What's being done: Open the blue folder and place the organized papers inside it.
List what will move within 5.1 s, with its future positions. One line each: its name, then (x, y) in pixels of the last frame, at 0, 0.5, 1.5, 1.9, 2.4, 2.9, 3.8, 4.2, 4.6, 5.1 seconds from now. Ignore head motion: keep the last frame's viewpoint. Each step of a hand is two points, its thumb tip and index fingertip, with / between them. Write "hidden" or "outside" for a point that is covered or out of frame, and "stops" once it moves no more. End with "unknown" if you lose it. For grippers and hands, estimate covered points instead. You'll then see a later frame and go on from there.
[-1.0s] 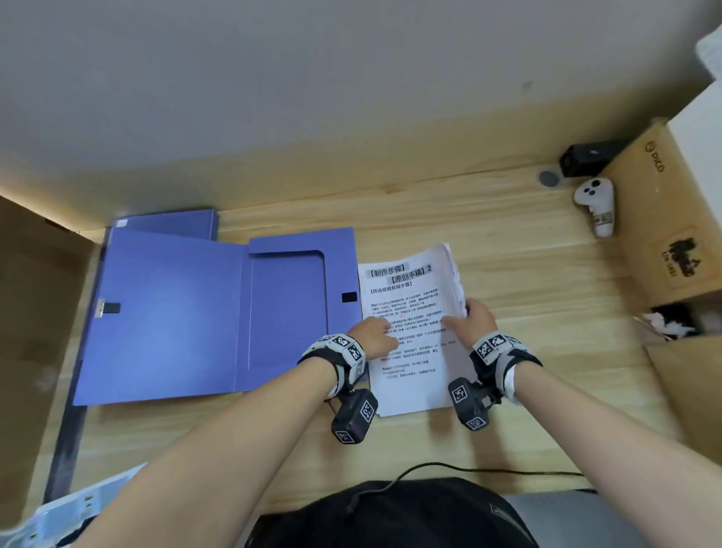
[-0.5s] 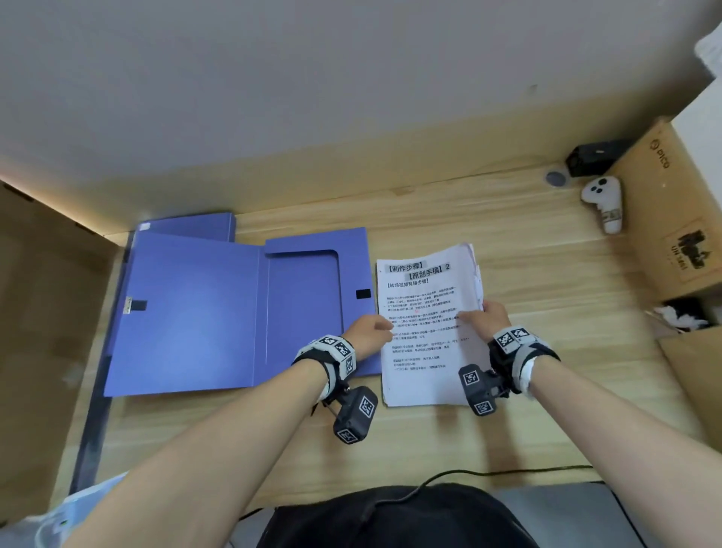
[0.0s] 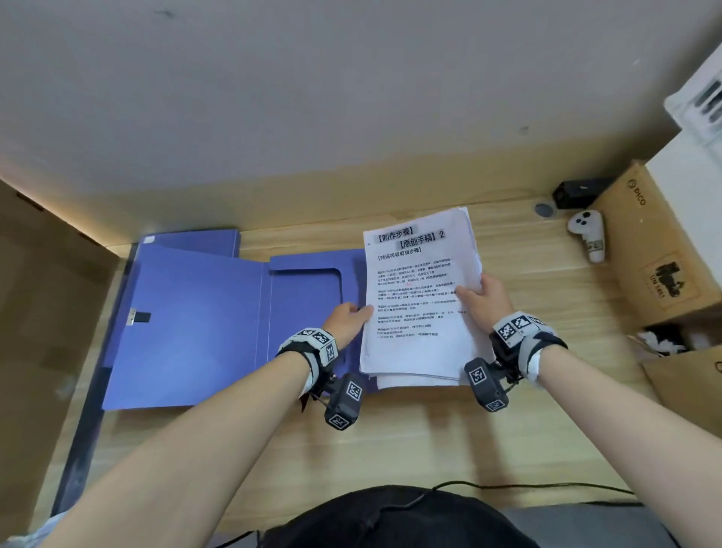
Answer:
stack of printed white papers: (423, 296) (343, 296) (219, 327) (270, 328) (315, 326) (327, 324) stops
blue plastic folder: (262, 323) (262, 323) (262, 323) (262, 323) (262, 323) (262, 323) (262, 323) (265, 331) (262, 337) (312, 332)
left hand: (374, 306)/(367, 318) (307, 306)/(297, 317) (173, 333)/(173, 337) (227, 338)/(225, 342) (286, 336)/(275, 343) (300, 332)/(297, 317) (251, 331)/(238, 307) (171, 359)/(125, 342) (158, 344)/(150, 329) (290, 314)/(291, 311)
right hand: (460, 290)/(459, 281) (365, 287)/(364, 276) (346, 318)/(347, 291) (350, 317)/(347, 290) (342, 319)/(339, 314) (338, 316)/(343, 284) (349, 323)/(349, 288) (361, 352)/(362, 322) (367, 354)/(367, 329) (369, 326)/(377, 342)

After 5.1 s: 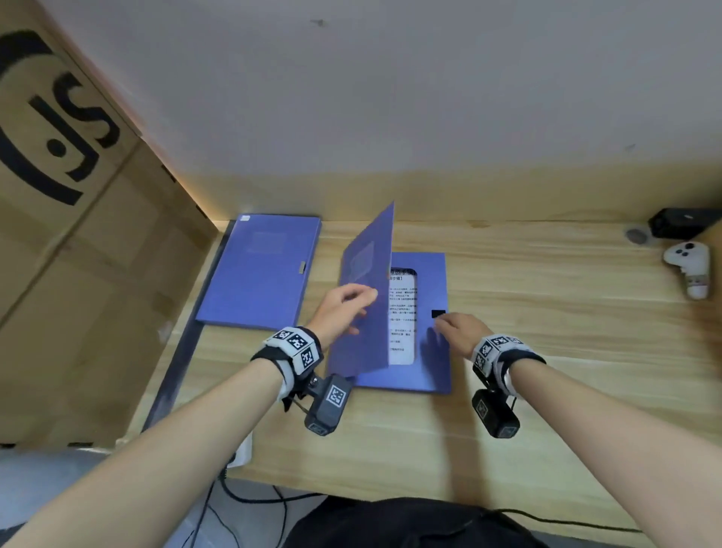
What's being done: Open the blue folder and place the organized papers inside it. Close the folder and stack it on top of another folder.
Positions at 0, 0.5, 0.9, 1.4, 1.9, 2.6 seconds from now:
blue plastic folder: (386, 316) (391, 315) (395, 316) (323, 273) (255, 258) (256, 261)
left hand: (373, 293)/(372, 292) (356, 340)/(347, 331) (360, 336)/(349, 327) (285, 280)/(280, 276) (217, 265)/(214, 260) (219, 268)/(216, 261)
right hand: (439, 321)/(444, 339) (441, 332)/(448, 339) (439, 329)/(449, 329) (371, 289)/(382, 293) (300, 263)/(311, 270) (304, 255)/(313, 266)

